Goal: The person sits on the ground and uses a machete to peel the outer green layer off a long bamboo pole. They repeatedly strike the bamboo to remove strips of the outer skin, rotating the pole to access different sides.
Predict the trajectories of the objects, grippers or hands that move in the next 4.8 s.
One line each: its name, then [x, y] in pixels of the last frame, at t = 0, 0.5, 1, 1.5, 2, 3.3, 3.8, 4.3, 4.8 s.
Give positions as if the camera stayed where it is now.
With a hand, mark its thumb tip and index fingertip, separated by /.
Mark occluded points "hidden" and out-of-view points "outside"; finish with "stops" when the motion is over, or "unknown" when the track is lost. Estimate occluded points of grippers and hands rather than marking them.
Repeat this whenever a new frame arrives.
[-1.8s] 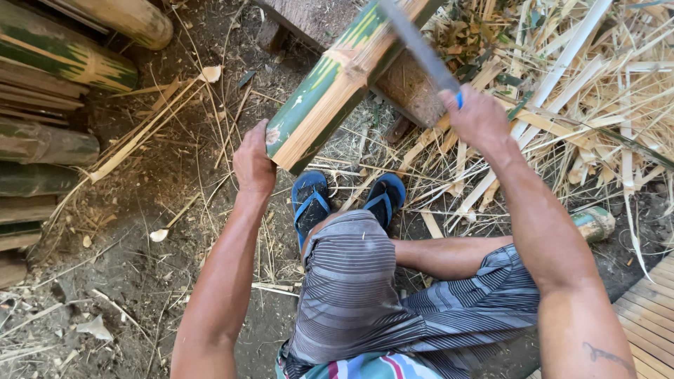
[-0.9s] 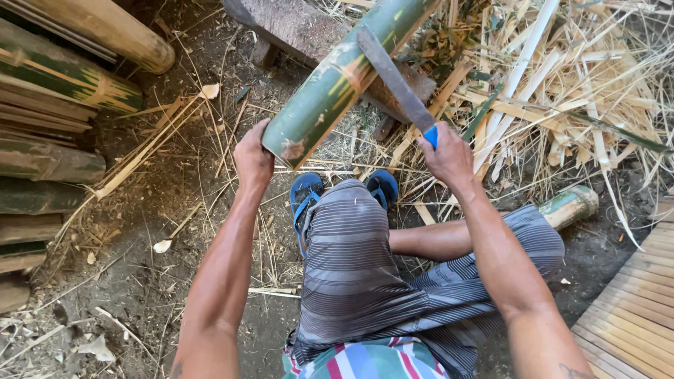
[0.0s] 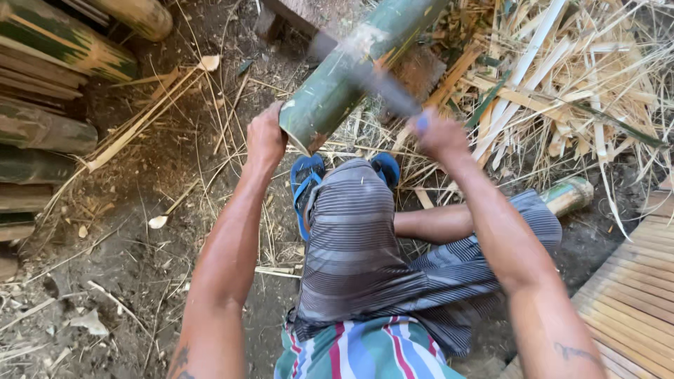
partly peeled green bamboo pole: [358, 61] [356, 63] [359, 64] [368, 61] [365, 57] [371, 51] [358, 35] [352, 40] [349, 43]
machete with blue handle: [377, 83] [346, 126] [434, 63] [383, 85] [345, 120] [448, 74] [402, 75] [324, 110] [403, 47]
left hand: [281, 123]/[284, 109] [284, 121]/[290, 105] [286, 122]/[290, 109] [283, 124]/[288, 100] [276, 125]/[281, 101] [268, 128]/[261, 117] [282, 106]/[281, 97] [301, 112]/[275, 95] [301, 111]/[277, 95]
right hand: [409, 119]/[428, 120] [386, 153]/[405, 146] [435, 107]/[437, 124] [403, 134]/[412, 141] [395, 139]/[406, 143] [444, 122]/[446, 134] [420, 135]/[434, 128] [371, 138]/[388, 137] [411, 93]/[425, 104]

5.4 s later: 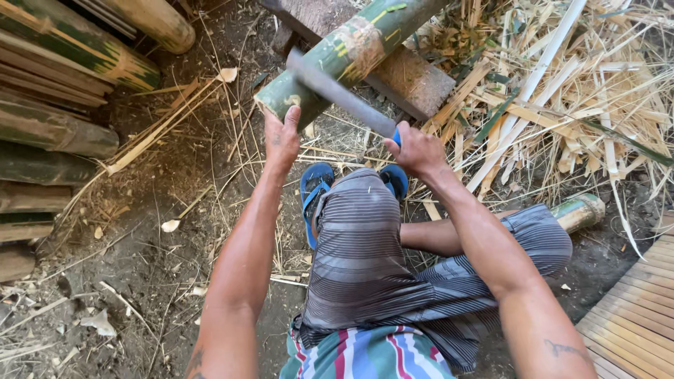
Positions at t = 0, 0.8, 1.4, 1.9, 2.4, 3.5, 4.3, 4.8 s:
partly peeled green bamboo pole: [353, 51] [355, 59] [358, 59] [366, 56] [360, 55] [362, 57] stops
machete with blue handle: [350, 102] [384, 66] [408, 62] [414, 70] [338, 108] [411, 69] [379, 91] [441, 62]
left hand: [297, 108]/[273, 94] [310, 127]/[282, 112] [313, 130]/[291, 116] [317, 134]/[289, 118] [312, 126]/[313, 123] [290, 107]/[268, 95] [315, 136]/[275, 101] [315, 136]/[274, 104]
right hand: [391, 131]/[407, 137] [409, 113]/[421, 125] [421, 102]/[433, 118] [428, 116]/[436, 125] [385, 141]/[401, 142] [429, 114]/[444, 123] [416, 125]/[430, 133] [444, 107]/[443, 125]

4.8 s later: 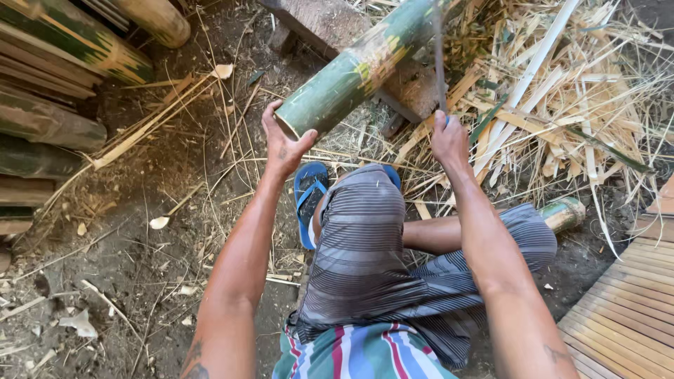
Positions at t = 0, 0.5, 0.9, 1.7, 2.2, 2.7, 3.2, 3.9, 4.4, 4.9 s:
machete with blue handle: [440, 65] [408, 75] [389, 90] [408, 82] [409, 83] [382, 79] [378, 97] [380, 83] [359, 117] [434, 67]
left hand: [316, 134]/[275, 101] [327, 151]/[294, 112] [328, 150]/[295, 110] [325, 144]/[279, 100] [303, 126]/[265, 95] [307, 125]/[268, 92] [305, 127]/[267, 95] [316, 146]/[281, 100] stops
right hand: [442, 110]/[440, 127] [426, 116]/[434, 131] [419, 139]/[434, 142] [418, 133]/[432, 136] [418, 133]/[431, 135] [402, 124]/[413, 136] [404, 140]/[415, 147] [394, 135]/[412, 139] [396, 148]/[410, 146] [435, 117]/[443, 128]

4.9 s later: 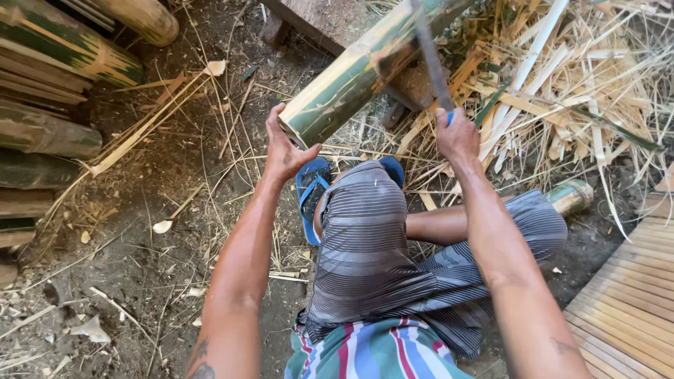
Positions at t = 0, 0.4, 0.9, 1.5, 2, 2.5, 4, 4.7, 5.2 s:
partly peeled green bamboo pole: [369, 61] [371, 66] [370, 62] [368, 67] [369, 70] [362, 60] [391, 23] [324, 82] [316, 91]
machete with blue handle: [433, 61] [358, 113] [423, 55] [392, 81] [411, 70] [434, 71] [425, 93] [420, 58] [381, 64]
left hand: [320, 149]/[280, 103] [322, 152]/[282, 107] [320, 151]/[281, 104] [321, 150]/[283, 107] [320, 154]/[283, 109] [317, 143]/[273, 100] [373, 83]/[357, 12] [295, 162]/[266, 100] [301, 160]/[266, 102]
right hand: [436, 112]/[445, 122] [396, 144]/[415, 141] [440, 101]/[455, 112] [431, 107]/[447, 116] [430, 114]/[444, 124] [431, 127]/[447, 130] [419, 141]/[431, 142] [432, 111]/[446, 113] [408, 110]/[422, 118]

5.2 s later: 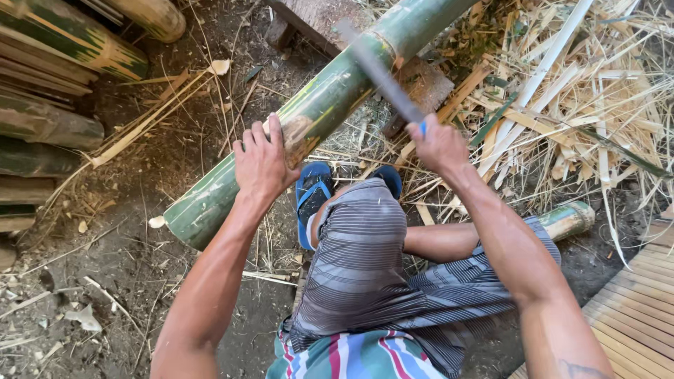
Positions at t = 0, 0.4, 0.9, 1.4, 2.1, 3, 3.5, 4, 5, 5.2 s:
partly peeled green bamboo pole: [318, 105] [318, 108] [321, 104] [319, 107] [322, 104] [312, 103] [314, 101] [312, 103] [332, 105] [329, 107]
machete with blue handle: [385, 81] [379, 97] [346, 125] [432, 60] [340, 133] [404, 83] [393, 67] [430, 72] [384, 92] [409, 73]
left hand: [299, 173]/[267, 114] [298, 169]/[267, 110] [300, 172]/[267, 110] [297, 175]/[267, 113] [296, 166]/[270, 104] [290, 161]/[266, 101] [289, 159]/[266, 98] [290, 159]/[265, 99] [296, 165]/[274, 117] [299, 167]/[275, 116]
right hand: [410, 129]/[424, 137] [417, 133]/[433, 139] [392, 141]/[409, 144] [434, 103]/[440, 121] [383, 160]/[404, 155] [412, 122]/[428, 130] [414, 110]/[425, 124] [435, 102]/[440, 118] [412, 139]/[423, 146] [422, 125]/[434, 136]

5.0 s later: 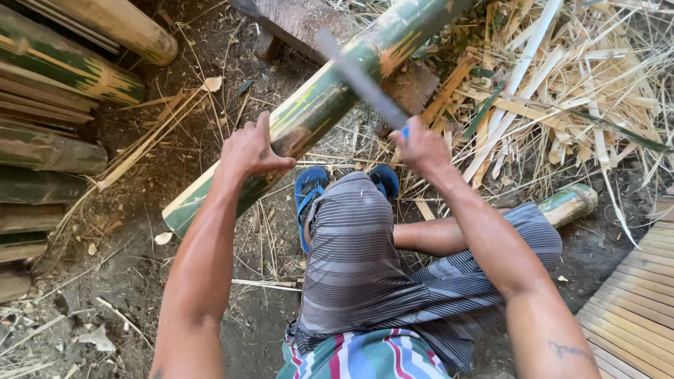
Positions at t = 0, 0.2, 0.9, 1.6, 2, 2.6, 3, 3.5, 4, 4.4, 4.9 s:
machete with blue handle: [368, 88] [390, 68] [452, 51] [361, 99] [380, 102] [420, 63] [354, 128] [403, 71] [377, 101] [415, 62] [425, 71]
left hand: [288, 166]/[264, 122] [290, 168]/[265, 121] [294, 169]/[268, 125] [298, 169]/[268, 117] [298, 168]/[271, 122] [300, 169]/[271, 116] [304, 174]/[273, 115] stops
right hand: [398, 131]/[411, 138] [408, 117]/[422, 126] [450, 101]/[451, 119] [398, 137]/[416, 137] [421, 123]/[435, 132] [431, 107]/[438, 122] [403, 140]/[418, 144] [417, 126]/[438, 134] [417, 130]/[435, 138] [438, 113]/[447, 125] [432, 116]/[438, 131]

